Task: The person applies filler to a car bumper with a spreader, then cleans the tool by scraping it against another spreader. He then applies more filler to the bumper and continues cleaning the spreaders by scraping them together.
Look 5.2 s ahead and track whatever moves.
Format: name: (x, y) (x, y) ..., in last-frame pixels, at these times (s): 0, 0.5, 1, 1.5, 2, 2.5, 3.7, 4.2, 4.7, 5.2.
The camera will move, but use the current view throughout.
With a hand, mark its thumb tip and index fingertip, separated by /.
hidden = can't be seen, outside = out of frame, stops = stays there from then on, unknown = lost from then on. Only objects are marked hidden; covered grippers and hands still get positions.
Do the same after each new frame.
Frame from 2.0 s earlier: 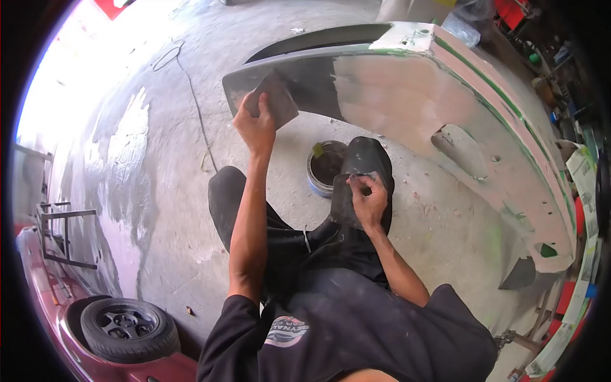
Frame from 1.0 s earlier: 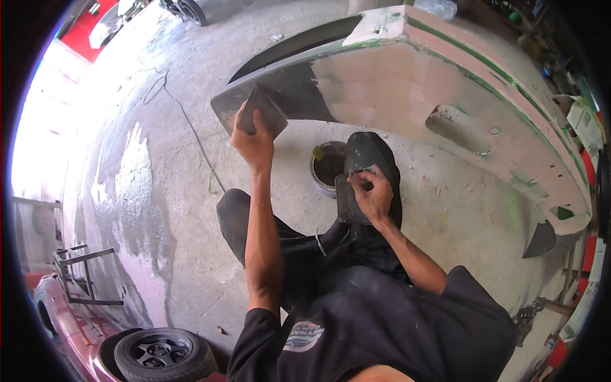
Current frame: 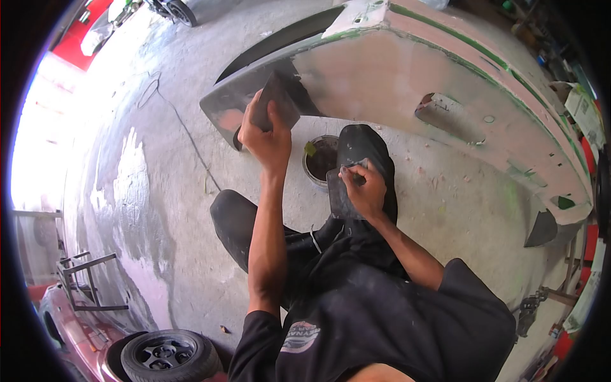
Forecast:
large metal filler spreader: (277, 101) (288, 94) (288, 92) (294, 92) (296, 91) (332, 84) (373, 93) (373, 93) (339, 151) (309, 188)
dark filler-stained spreader: (342, 196) (342, 196) (342, 198) (341, 198) (342, 197) (345, 197) (345, 197) (346, 195) (355, 191) (333, 219)
left hand: (270, 104)/(264, 93) (281, 97)/(273, 84) (285, 93)/(276, 80) (290, 92)/(281, 77) (292, 94)/(285, 77) (332, 88)/(327, 70) (369, 88)/(361, 70) (366, 86)/(359, 69) (335, 145)/(334, 133) (297, 179)/(293, 174)
right hand: (343, 171)/(344, 174) (343, 170)/(345, 174) (342, 170)/(345, 175) (341, 171)/(343, 175) (340, 172)/(343, 177) (341, 171)/(343, 175) (346, 173)/(348, 174) (345, 173)/(347, 174) (373, 166)/(360, 166) (334, 181)/(332, 185)

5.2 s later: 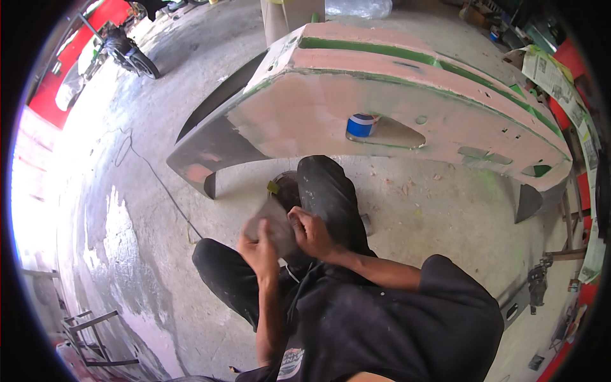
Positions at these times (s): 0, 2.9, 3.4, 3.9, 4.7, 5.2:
large metal filler spreader: (270, 226) hidden hidden (302, 30) (298, 15) (298, 23)
dark filler-stained spreader: (297, 250) hidden hidden (293, 269) stops

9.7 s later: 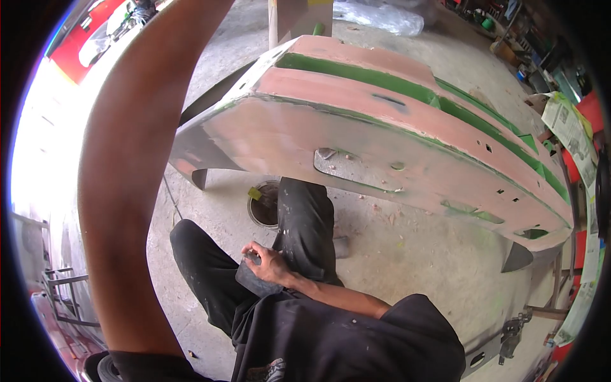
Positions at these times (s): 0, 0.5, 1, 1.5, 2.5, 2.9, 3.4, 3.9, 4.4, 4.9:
large metal filler spreader: (302, 27) (305, 36) (231, 10) (222, 254) (180, 252) (194, 260) (180, 175) (184, 171) stops
dark filler-stained spreader: (256, 279) (256, 279) (256, 275) (258, 282) (249, 286) (255, 247) (333, 241) (320, 235) (322, 232) (321, 229)

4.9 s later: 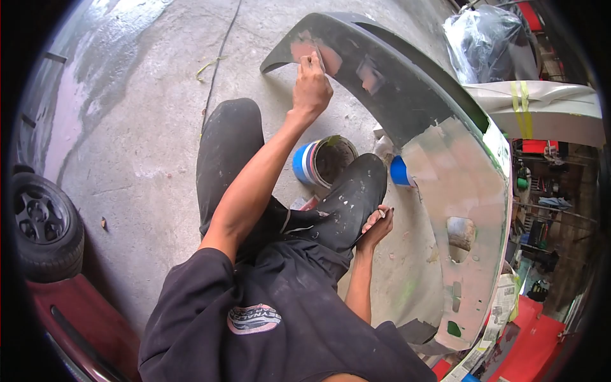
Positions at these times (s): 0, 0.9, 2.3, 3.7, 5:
large metal filler spreader: (320, 60) hidden (355, 211) (275, 157) (331, 226)
dark filler-stained spreader: (372, 227) (373, 222) (359, 240) (327, 190) (335, 175)
left hand: (320, 76)/(314, 53) (288, 66)/(274, 51) (309, 81)/(309, 48) (274, 162)/(283, 155) (309, 240)/(336, 223)
right hand: (390, 209)/(379, 209) (392, 207)/(379, 203) (381, 210)/(366, 203) (336, 164)/(334, 151) (374, 157)/(346, 131)

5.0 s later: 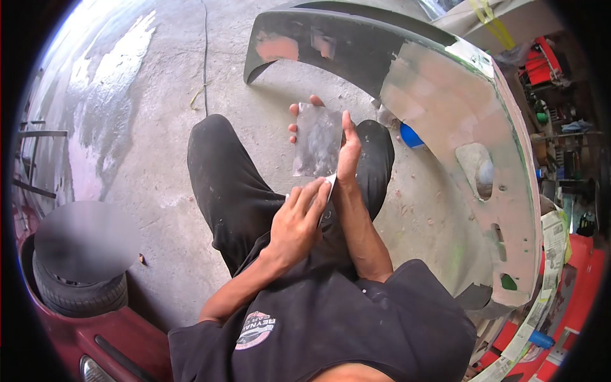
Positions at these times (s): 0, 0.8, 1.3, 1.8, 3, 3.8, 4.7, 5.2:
large metal filler spreader: (327, 189) (293, 164) (289, 161) (293, 162) (323, 159) (330, 156) (293, 145) (297, 146)
dark filler-stained spreader: (318, 140) (330, 133) (324, 133) (340, 131) (339, 125) (332, 123) (316, 144) (318, 147)
left hand: (311, 210)/(328, 183) (301, 188)/(302, 149) (303, 180)/(301, 141) (296, 179)/(297, 133) (314, 174)/(323, 143) (316, 169)/(331, 135) (301, 156)/(303, 118) (302, 152)/(299, 118)
right hand: (349, 111)/(313, 97) (380, 130)/(334, 85) (390, 122)/(345, 77) (402, 124)/(359, 79) (378, 102)/(327, 78) (365, 103)/(321, 84) (324, 130)/(291, 107) (312, 131)/(299, 135)

